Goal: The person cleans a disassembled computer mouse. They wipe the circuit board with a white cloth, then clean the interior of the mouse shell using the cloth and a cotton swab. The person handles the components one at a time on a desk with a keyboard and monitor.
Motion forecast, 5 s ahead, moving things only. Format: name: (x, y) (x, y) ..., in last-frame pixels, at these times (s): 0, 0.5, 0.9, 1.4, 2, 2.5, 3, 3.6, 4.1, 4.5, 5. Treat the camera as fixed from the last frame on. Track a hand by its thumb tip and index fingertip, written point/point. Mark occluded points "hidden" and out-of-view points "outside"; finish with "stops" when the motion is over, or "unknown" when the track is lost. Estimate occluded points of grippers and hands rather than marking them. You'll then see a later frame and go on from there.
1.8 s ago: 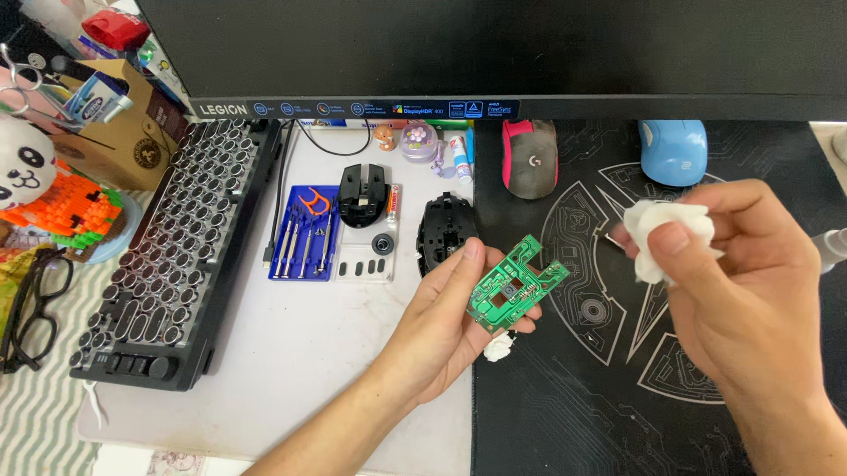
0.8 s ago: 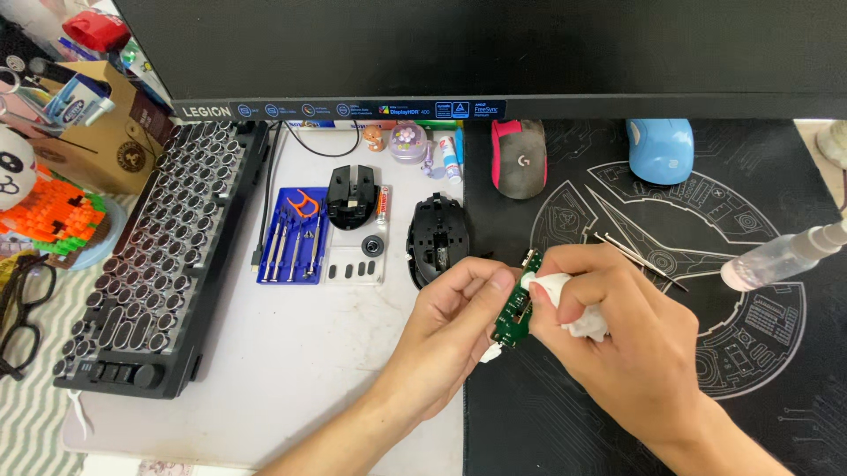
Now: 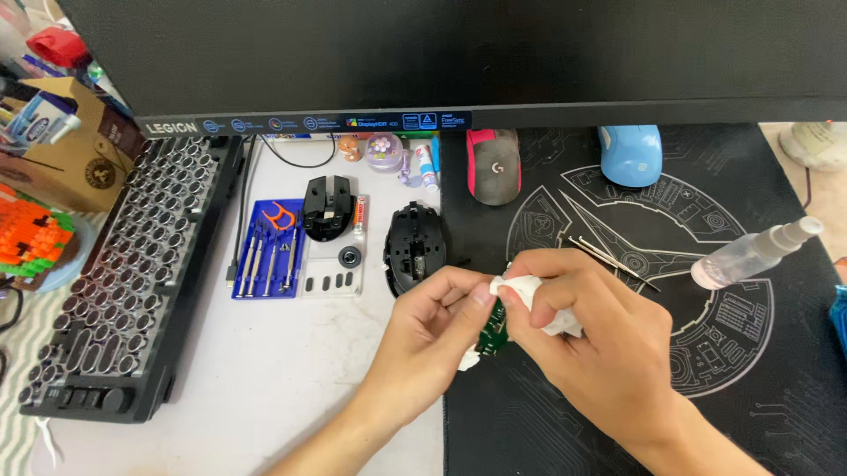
green and orange mouse circuit board: (494, 328) (447, 254) (436, 250) (368, 212) (311, 196) (352, 208) (336, 195) (395, 233) (339, 217) (328, 213) (325, 214)
white cleaning cloth: (536, 301) (604, 215) (556, 246) (561, 245) (555, 251) (638, 201) (632, 214) (661, 216) stops
black mouse shell with red wire: (416, 246) (416, 246) (416, 246) (416, 246) (416, 246) (416, 246) (416, 246) (416, 246) (416, 246) (401, 269) (396, 269)
left hand: (485, 290)/(499, 297) (417, 242)/(442, 239) (404, 239)/(421, 245) (336, 205)/(363, 197) (279, 187)/(315, 167) (322, 188)/(362, 171) (304, 203)/(324, 198) (366, 212)/(384, 211) (319, 215)/(313, 189) (308, 206)/(317, 183) (305, 199)/(324, 194)
right hand: (509, 286)/(545, 318) (614, 194)/(619, 173) (561, 229)/(558, 229) (490, 301)/(490, 282) (547, 265)/(548, 250) (622, 204)/(636, 190) (616, 224)/(624, 206) outside outside (438, 313)/(420, 227) (429, 337)/(395, 220)

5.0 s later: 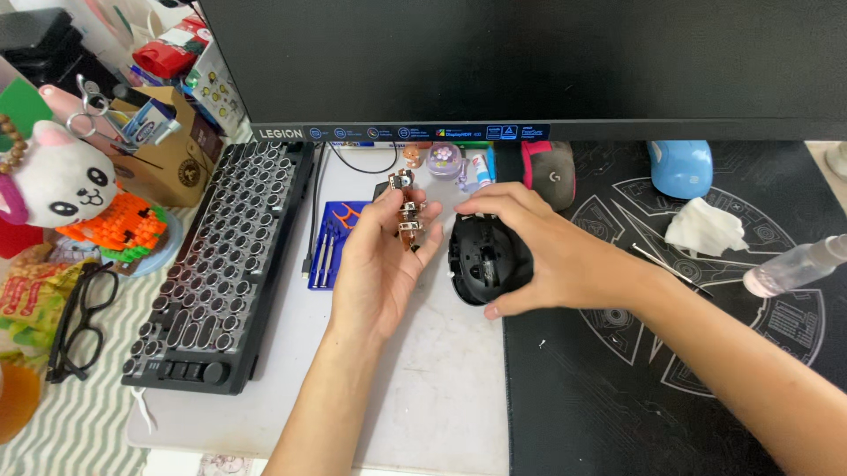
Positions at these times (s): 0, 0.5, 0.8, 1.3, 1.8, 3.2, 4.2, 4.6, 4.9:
green and orange mouse circuit board: (408, 212) (452, 230) (519, 275) (570, 295) (574, 279) (343, 251) stops
white cleaning cloth: (705, 229) (705, 229) (705, 229) (705, 229) (705, 229) (705, 229) (654, 243) (611, 277) (587, 297)
black mouse shell with red wire: (487, 258) (600, 285) (634, 282) (673, 268) (700, 261) (580, 354) (527, 290) (524, 289) (537, 296)
left hand: (394, 198)/(405, 194) (422, 209)/(454, 200) (494, 251)/(508, 266) (562, 270)/(562, 262) (593, 269)/(563, 241) (432, 273)/(448, 259) (493, 258)/(539, 250) (492, 257)/(540, 248) (502, 264)/(544, 248)
right hand: (496, 327)/(466, 220) (600, 352)/(583, 231) (628, 342)/(604, 242) (703, 345)/(709, 287) (736, 348)/(766, 237) (622, 444)/(644, 334) (615, 253)/(627, 214) (603, 272)/(581, 235) (571, 294)/(590, 283)

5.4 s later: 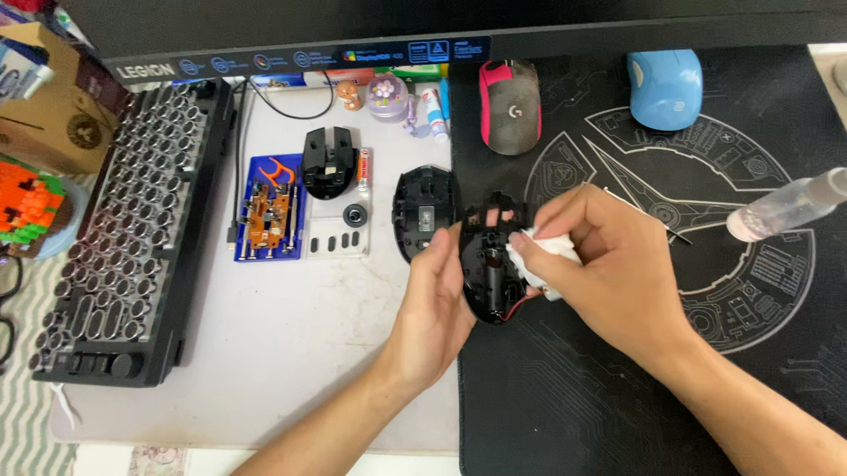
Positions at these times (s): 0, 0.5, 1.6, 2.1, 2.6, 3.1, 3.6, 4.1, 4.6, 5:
white cleaning cloth: (543, 259) (545, 278) (554, 279) (603, 225) (555, 241) (575, 270) (586, 228) (566, 264) (579, 252) (554, 242)
black mouse shell with red wire: (494, 259) (495, 261) (499, 270) (505, 258) (455, 238) (475, 255) (486, 279) (497, 295) (497, 292) (492, 267)
left hand: (439, 234)/(497, 209) (437, 232)/(512, 216) (465, 239)/(513, 223) (462, 226)/(512, 215) (404, 223)/(483, 194) (506, 265)/(506, 233) (453, 235)/(508, 238) (484, 246)/(513, 279) (481, 246)/(513, 275) (452, 233)/(503, 218)
right hand: (515, 252)/(542, 254) (514, 267)/(547, 279) (519, 274)/(550, 285) (577, 212)/(591, 191) (563, 232)/(546, 209) (543, 246)/(535, 245) (574, 225)/(574, 187) (538, 257)/(537, 244) (559, 239)/(536, 232) (547, 228)/(559, 222)

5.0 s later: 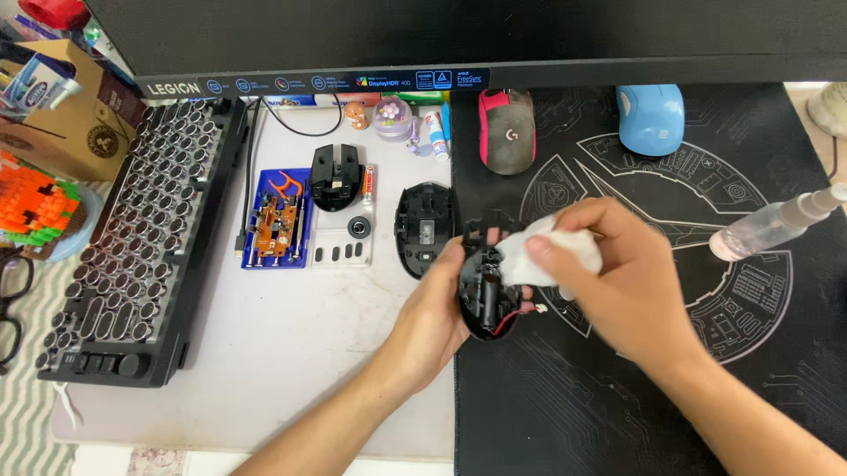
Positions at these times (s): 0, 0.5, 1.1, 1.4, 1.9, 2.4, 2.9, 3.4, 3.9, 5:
white cleaning cloth: (545, 254) (543, 265) (568, 248) (542, 260) (589, 223) (559, 263) (556, 266) (563, 266) (578, 253) (555, 272)
black mouse shell with red wire: (488, 279) (510, 291) (487, 274) (501, 284) (491, 275) (501, 294) (504, 313) (497, 302) (498, 252) (494, 275)
left hand: (452, 245)/(499, 233) (476, 274)/(509, 236) (436, 246)/(494, 232) (446, 249)/(506, 235) (438, 245)/(495, 232) (445, 247)/(515, 255) (451, 251)/(520, 278) (419, 237)/(523, 276) (435, 234)/(510, 256) (456, 239)/(513, 278)
right hand: (540, 243)/(551, 237) (516, 262)/(535, 264) (544, 255)/(553, 245) (529, 253)/(538, 250) (571, 220)/(580, 207) (547, 258)/(531, 247) (534, 264)/(521, 248) (549, 269)/(530, 256) (558, 245)/(543, 245) (515, 274)/(551, 281)

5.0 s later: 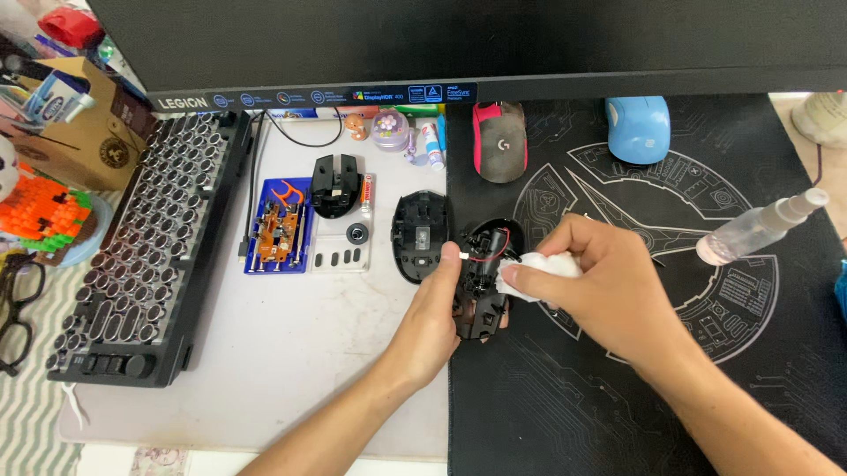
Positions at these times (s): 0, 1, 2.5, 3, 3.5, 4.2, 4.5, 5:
white cleaning cloth: (543, 275) (530, 284) (570, 266) (579, 238) (605, 209) (546, 247) (541, 237) (531, 235)
black mouse shell with red wire: (484, 279) (486, 281) (509, 305) (488, 270) (467, 247) (474, 263) (469, 259) (482, 270)
left hand: (447, 244)/(503, 281) (453, 245)/(500, 300) (486, 279)/(524, 284) (463, 258)/(512, 258) (499, 288)/(460, 200) (510, 304)/(467, 233) (500, 300)/(457, 229) (503, 304)/(472, 232)
right hand: (504, 277)/(539, 284) (503, 272)/(538, 293) (534, 266)/(526, 261) (554, 225)/(537, 212) (620, 211)/(600, 172) (535, 263)/(523, 249) (537, 231)/(519, 227) (546, 232)/(523, 228)

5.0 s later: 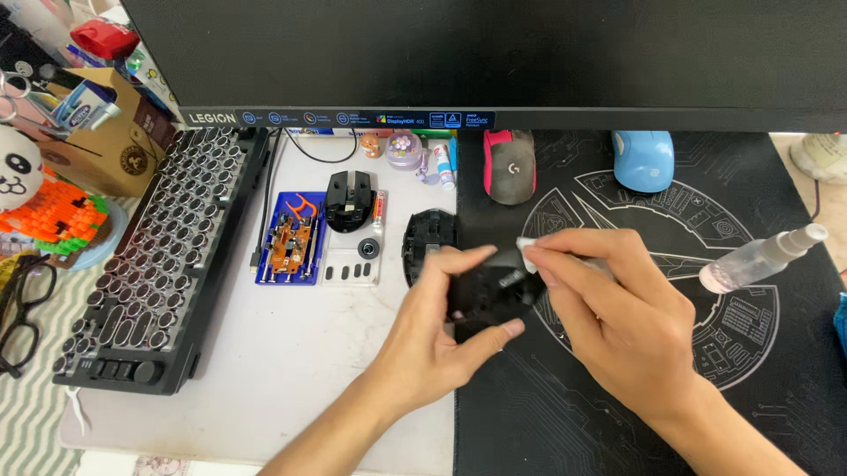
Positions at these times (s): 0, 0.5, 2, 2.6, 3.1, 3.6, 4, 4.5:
white cleaning cloth: (543, 257) (498, 262) (484, 272) (481, 293) (555, 271) (581, 253) (509, 299) (467, 318)
black mouse shell with red wire: (492, 288) (476, 290) (477, 301) (473, 304) (479, 277) (489, 333) (464, 330) (443, 321)
left hand: (512, 322)/(483, 251) (504, 330)/(492, 258) (506, 332)/(490, 271) (499, 331)/(499, 275) (482, 306)/(482, 241) (487, 306)/(503, 277) (465, 266)/(473, 296) (452, 255)/(460, 301)
right hand: (557, 255)/(535, 250) (507, 293)/(490, 276) (511, 306)/(470, 304) (490, 332)/(462, 324) (535, 273)/(530, 260) (609, 233)/(600, 235) (499, 298)/(494, 288) (496, 341)/(464, 306)

